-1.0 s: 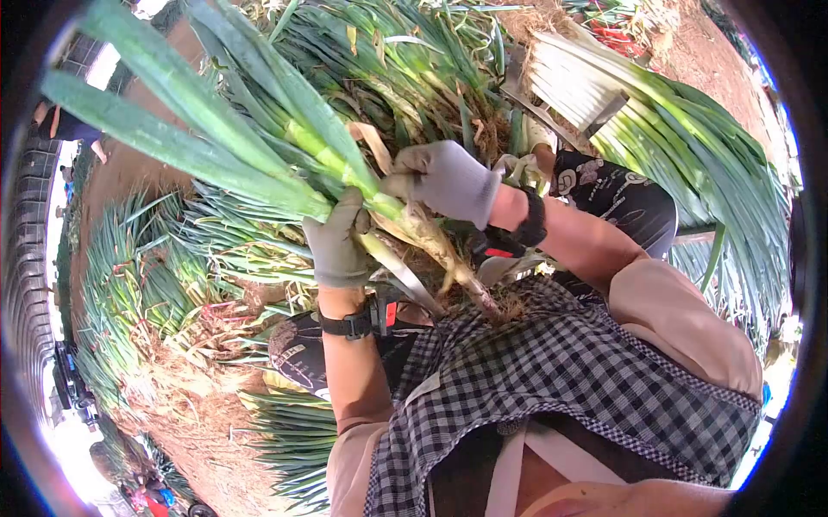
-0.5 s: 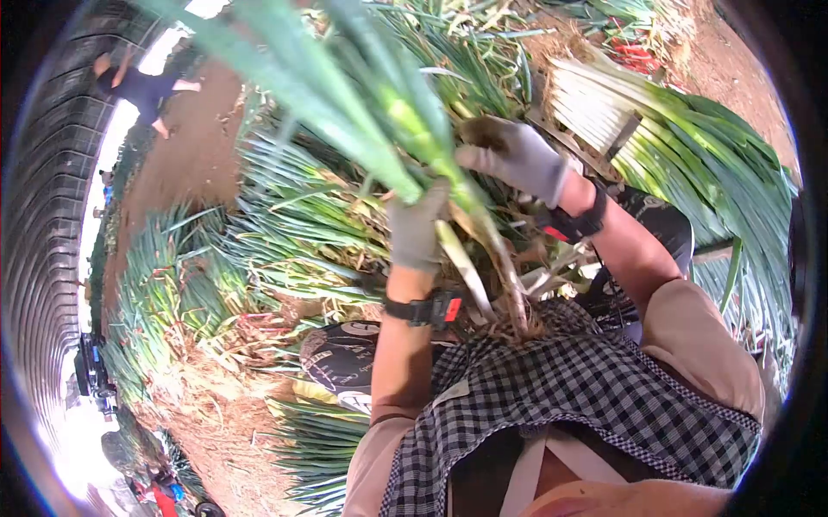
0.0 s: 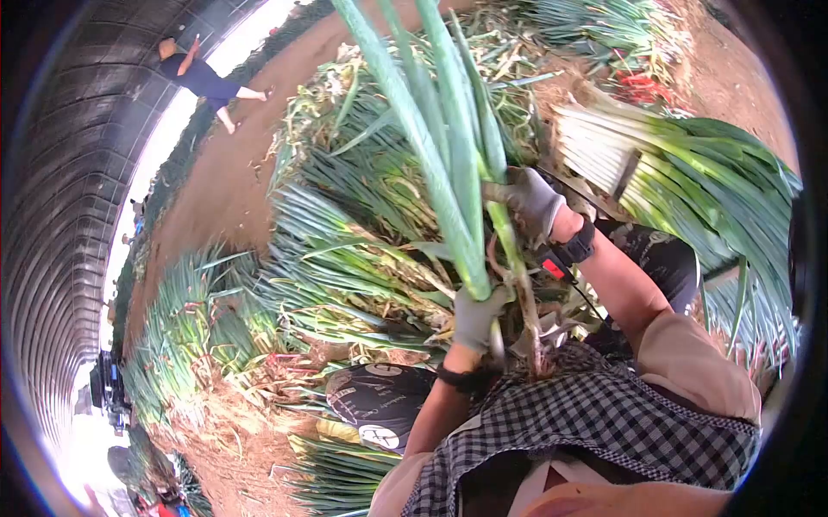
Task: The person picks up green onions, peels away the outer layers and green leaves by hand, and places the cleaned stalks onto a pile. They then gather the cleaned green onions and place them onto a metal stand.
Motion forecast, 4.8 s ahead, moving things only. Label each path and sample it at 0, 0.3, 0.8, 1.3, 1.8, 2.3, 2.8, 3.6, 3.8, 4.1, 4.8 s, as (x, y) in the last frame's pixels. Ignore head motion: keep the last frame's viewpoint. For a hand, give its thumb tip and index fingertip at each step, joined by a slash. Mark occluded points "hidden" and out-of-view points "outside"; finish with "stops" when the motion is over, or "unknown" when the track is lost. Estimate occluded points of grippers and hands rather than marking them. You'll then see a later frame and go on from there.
green onion with a slender stalk: (479, 287) (405, 309) (364, 246) (354, 263) (348, 261) (348, 268) (349, 266) (358, 259) (357, 262) (355, 265) (280, 244)
green onion with a thick stalk: (495, 207) (471, 213) (405, 259) (387, 259) (386, 258) (380, 266) (384, 265) (395, 255) (394, 259) (393, 258) (295, 257)
left hand: (504, 285)/(495, 278) (430, 287)/(426, 292) (388, 236)/(381, 228) (371, 245)/(370, 242) (366, 253)/(370, 244) (360, 261)/(363, 243) (376, 273)/(374, 257) (378, 250)/(379, 239) (378, 251)/(378, 244) (379, 257)/(379, 247) (278, 229)/(282, 224)
right hand: (480, 188)/(479, 183) (459, 204)/(462, 197) (397, 266)/(410, 245) (487, 297)/(500, 285) (399, 267)/(400, 262) (398, 275)/(398, 273) (398, 274)/(404, 269) (452, 294)/(462, 293) (478, 311)/(485, 299) (501, 281)/(507, 268) (324, 292)/(350, 307)

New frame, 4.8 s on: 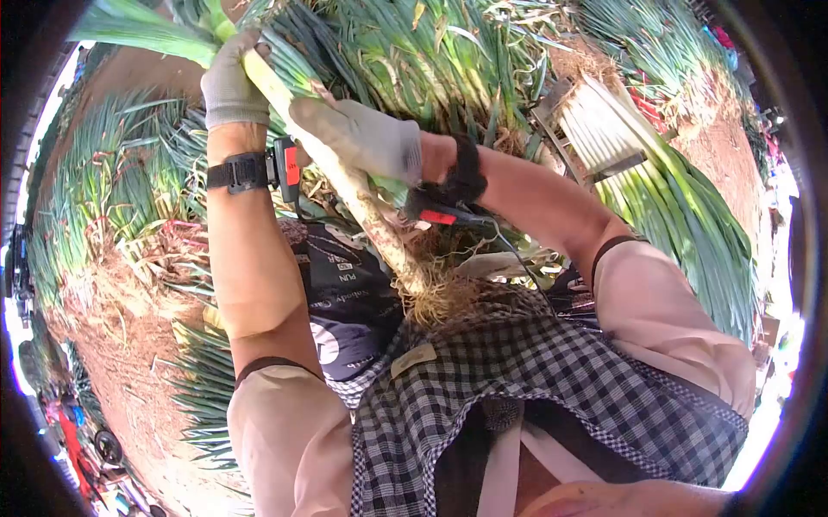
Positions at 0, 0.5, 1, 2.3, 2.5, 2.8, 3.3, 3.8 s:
green onion with a slender stalk: (239, 58) (169, 189) (197, 111) (201, 134) (218, 102) (274, 45) (552, 33) (521, 55)
green onion with a thick stalk: (259, 71) (182, 182) (195, 98) (193, 126) (209, 95) (263, 31) (552, 15) (518, 29)
outer onion sheath with green leaves: hidden (506, 280) (503, 228) (617, 245) (555, 198) hidden hidden hidden
left hand: (248, 36)/(255, 34) (163, 163)/(171, 164) (176, 88)/(185, 81) (181, 123)/(182, 116) (189, 90)/(194, 81) (253, 12)/(259, 10) (562, 67)/(557, 69) (598, 1)/outside
right hand: (293, 117)/(308, 158) (549, 298)/(541, 293) (487, 231)/(492, 203) (623, 238)/(612, 250) (545, 235)/(547, 208) (480, 156)/(475, 135) (578, 15)/(548, 3) (522, 19)/(494, 24)

